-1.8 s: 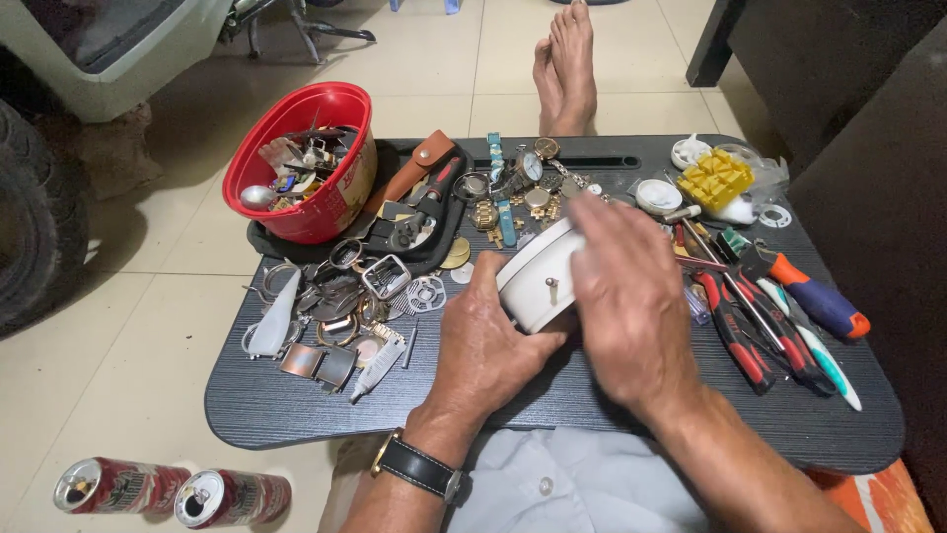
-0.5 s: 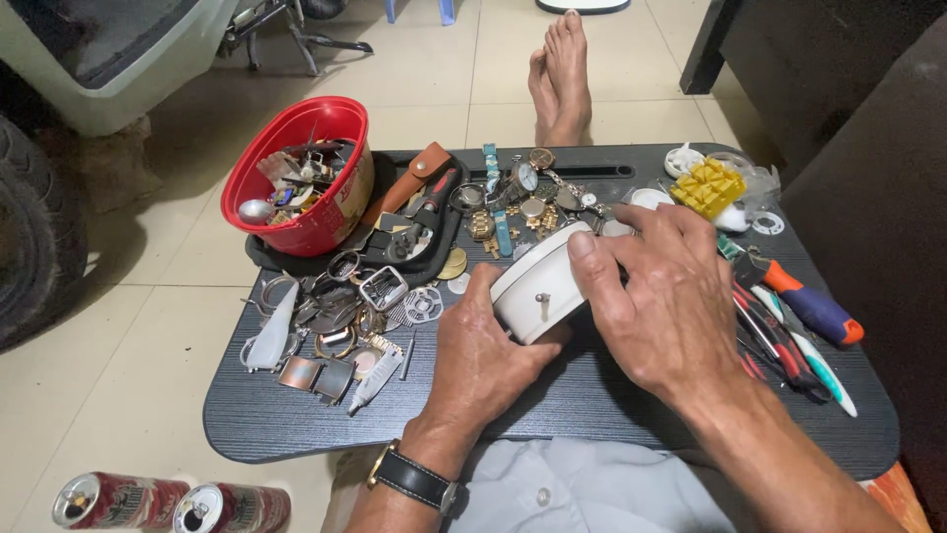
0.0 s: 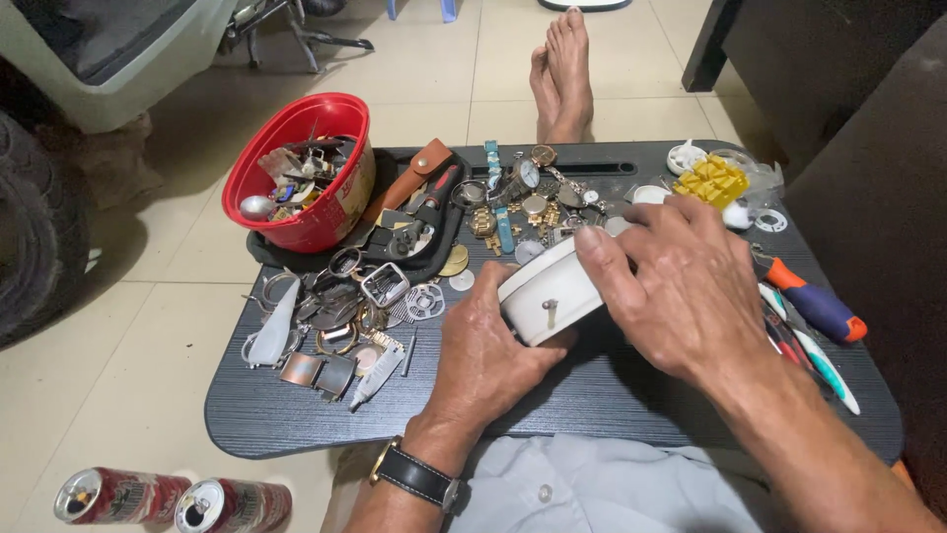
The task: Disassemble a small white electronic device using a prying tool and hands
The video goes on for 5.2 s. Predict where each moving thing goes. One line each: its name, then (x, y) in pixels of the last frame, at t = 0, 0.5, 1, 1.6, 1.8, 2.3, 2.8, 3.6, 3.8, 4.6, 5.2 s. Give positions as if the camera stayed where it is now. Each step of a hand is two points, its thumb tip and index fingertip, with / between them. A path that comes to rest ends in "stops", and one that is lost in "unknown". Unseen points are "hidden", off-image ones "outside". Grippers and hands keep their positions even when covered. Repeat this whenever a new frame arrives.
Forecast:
small thin dark gray piece: hidden hidden hidden hidden (625, 279) (601, 249) hidden hidden hidden (597, 237) hidden
left hand: (564, 340)/(525, 284) (565, 340)/(521, 282) (578, 335)/(521, 254) (569, 334)/(524, 280) (571, 332)/(523, 279) (564, 338)/(523, 279) (545, 345)/(519, 271) (543, 333)/(523, 279) (545, 327)/(520, 281) (553, 337)/(521, 282) (547, 323)/(514, 289)
right hand: (592, 236)/(615, 263) (616, 307)/(623, 267) (618, 283)/(628, 265) (635, 288)/(632, 260) (610, 301)/(622, 255) (573, 295)/(605, 239) (529, 362)/(541, 280) (556, 325)/(596, 241) (554, 311)/(595, 238) (568, 298)/(603, 226) (498, 378)/(523, 288)

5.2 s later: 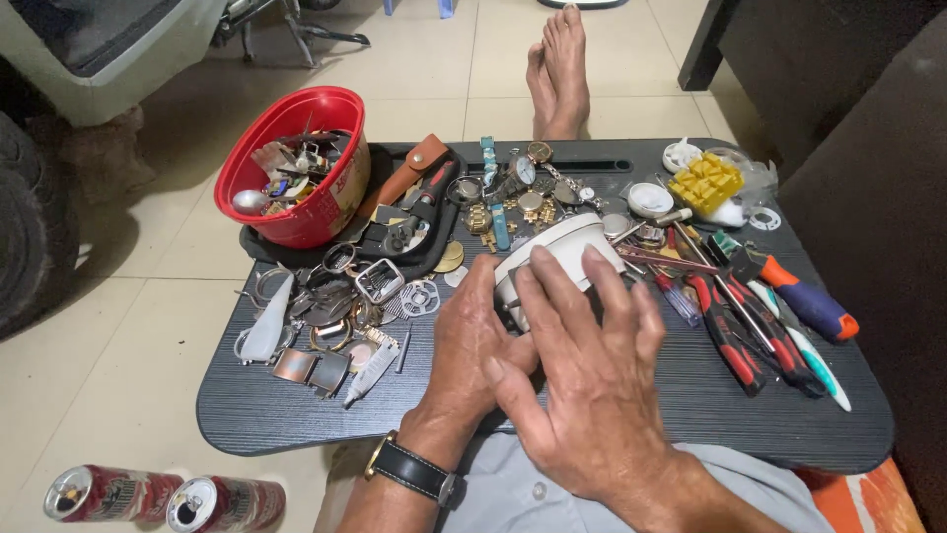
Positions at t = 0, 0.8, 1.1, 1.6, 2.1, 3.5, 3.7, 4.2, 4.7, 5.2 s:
round white clock-like device: (555, 269) (554, 268) (554, 271) (552, 270) (552, 268) (554, 269) (552, 270) (556, 270) (570, 249) (530, 262)
small thin dark gray piece: hidden hidden (600, 248) (594, 241) (562, 240) (555, 265) (589, 239) (581, 241) (572, 244) (564, 246)
left hand: (544, 316)/(512, 282) (549, 339)/(513, 284) (555, 332)/(517, 278) (546, 326)/(513, 276) (541, 320)/(515, 277) (551, 343)/(517, 277) (547, 328)/(518, 279) (562, 329)/(517, 279) (573, 328)/(527, 254) (567, 317)/(490, 242)
right hand: (495, 370)/(521, 281) (523, 341)/(550, 256) (565, 304)/(603, 236) (551, 305)/(596, 234) (535, 328)/(568, 240) (530, 352)/(558, 265) (549, 300)/(594, 225) (602, 313)/(627, 253) (574, 276)/(636, 202) (530, 321)/(572, 234)

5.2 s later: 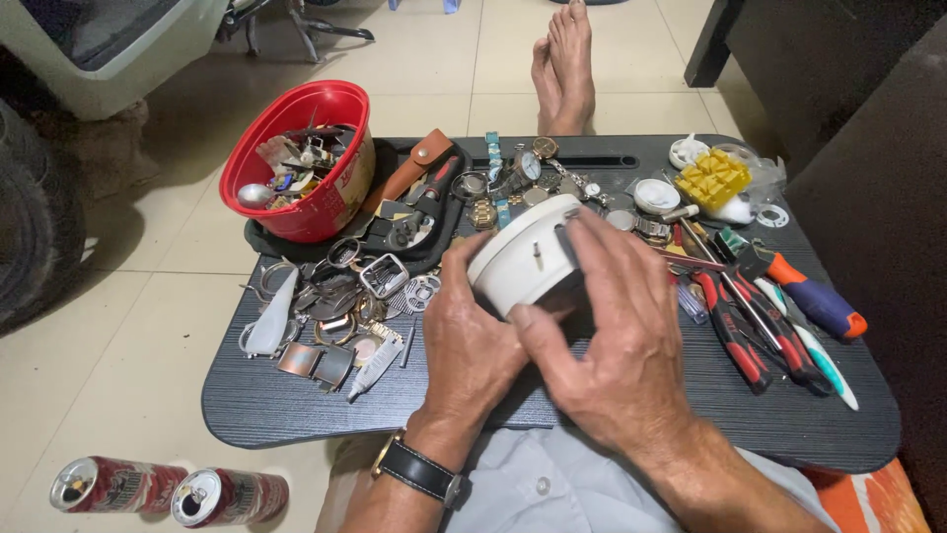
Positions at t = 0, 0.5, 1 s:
left hand: (567, 312)/(490, 238) (546, 322)/(493, 238) (560, 315)/(501, 257)
right hand: (530, 316)/(572, 228) (562, 282)/(577, 217) (588, 260)/(587, 249)

